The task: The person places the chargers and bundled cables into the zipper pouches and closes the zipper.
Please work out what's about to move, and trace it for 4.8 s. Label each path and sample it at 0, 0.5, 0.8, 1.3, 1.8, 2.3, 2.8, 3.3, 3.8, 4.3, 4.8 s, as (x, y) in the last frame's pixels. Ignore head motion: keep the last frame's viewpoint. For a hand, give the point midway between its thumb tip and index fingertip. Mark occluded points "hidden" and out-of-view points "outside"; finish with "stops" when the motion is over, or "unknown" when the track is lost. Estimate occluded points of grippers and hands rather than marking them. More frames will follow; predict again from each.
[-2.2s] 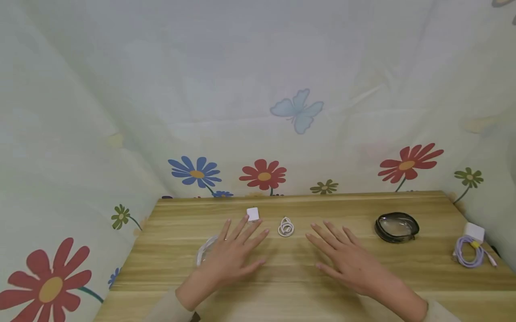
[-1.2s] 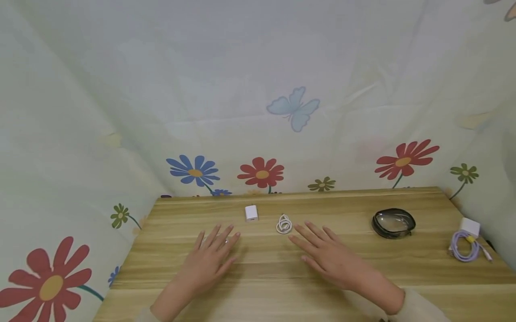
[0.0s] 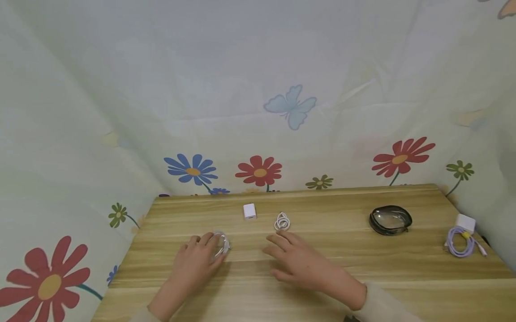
clear zipper pouch with white trim: (214, 245) (211, 244) (218, 244) (219, 243) (221, 243) (225, 241) (230, 238) (230, 237) stops
left hand: (219, 243) (214, 246) (219, 249) (220, 234) (221, 237) (231, 243) (232, 241) (230, 238) stops
right hand: (263, 257) (254, 259) (253, 258) (252, 253) (251, 251) (255, 249) (259, 245) (272, 231) (275, 220) stops

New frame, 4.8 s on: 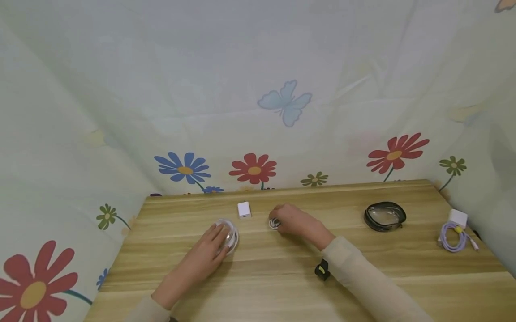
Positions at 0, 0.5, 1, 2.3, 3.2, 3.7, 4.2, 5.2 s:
coiled white cable: (274, 223) (272, 223) (268, 226) (241, 236) (236, 241) (224, 245) stops
left hand: (225, 235) (224, 235) (224, 236) (223, 230) (212, 227) stops
right hand: (269, 223) (267, 223) (263, 226) (236, 235) (232, 239) (218, 241) (217, 244) (242, 234)

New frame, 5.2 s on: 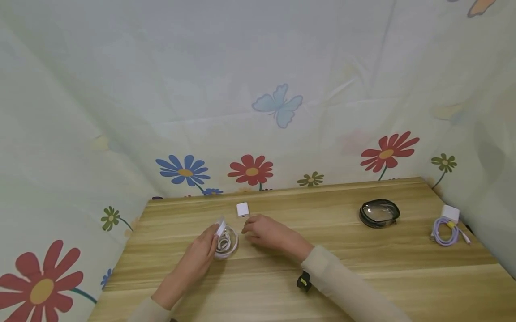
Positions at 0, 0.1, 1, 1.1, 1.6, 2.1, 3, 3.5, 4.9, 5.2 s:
small white charger block: (243, 208) (243, 208) (243, 208) (243, 208) (243, 208) (241, 211) (247, 213) (249, 214) stops
right hand: (241, 233) (243, 233) (246, 226) (244, 225) (238, 220) (235, 213) (243, 213) stops

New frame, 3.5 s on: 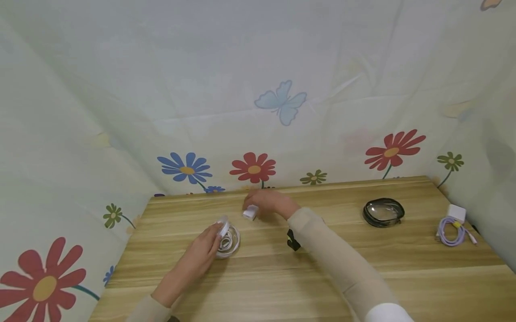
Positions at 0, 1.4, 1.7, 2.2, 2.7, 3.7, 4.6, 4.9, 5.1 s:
clear zipper pouch with white trim: (227, 239) (227, 239) (227, 235) (232, 229) stops
coiled white cable: (226, 241) (227, 242) (227, 237) (232, 232) (230, 232) (231, 234) stops
small white charger block: (251, 212) (254, 215) (254, 213) (249, 213) (238, 219) (230, 223) stops
left hand: (218, 227) (221, 229) (221, 224) (222, 216) (220, 217) (219, 218) (221, 219) stops
right hand: (246, 212) (249, 215) (248, 214) (243, 215) (233, 219) (227, 222) (230, 220) stops

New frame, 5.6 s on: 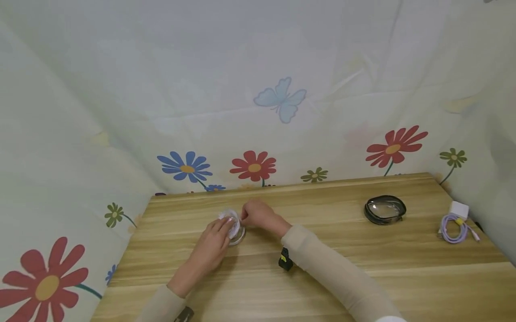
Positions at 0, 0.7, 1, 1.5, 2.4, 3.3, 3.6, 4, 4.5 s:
right hand: (239, 221) (242, 220) (243, 221) (238, 234) (235, 233) (234, 229) stops

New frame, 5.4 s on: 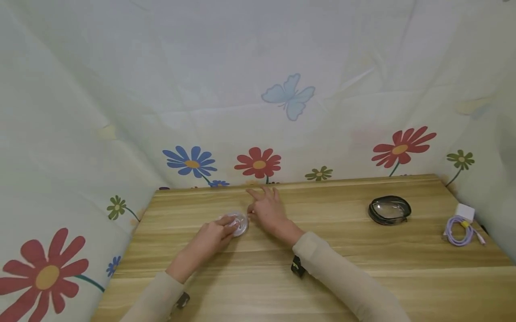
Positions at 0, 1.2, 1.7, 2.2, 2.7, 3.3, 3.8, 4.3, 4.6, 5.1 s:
clear zipper pouch with white trim: (235, 224) (237, 234) (233, 230) (232, 226) (237, 229) (234, 225) stops
left hand: (232, 228) (232, 244) (226, 230) (236, 227) (236, 236) (229, 231) (237, 220) (240, 220) (239, 223) (236, 229)
right hand: (244, 213) (245, 220) (244, 224) (241, 226) (246, 216) (248, 218) (241, 227) (242, 227) (244, 227) (246, 221)

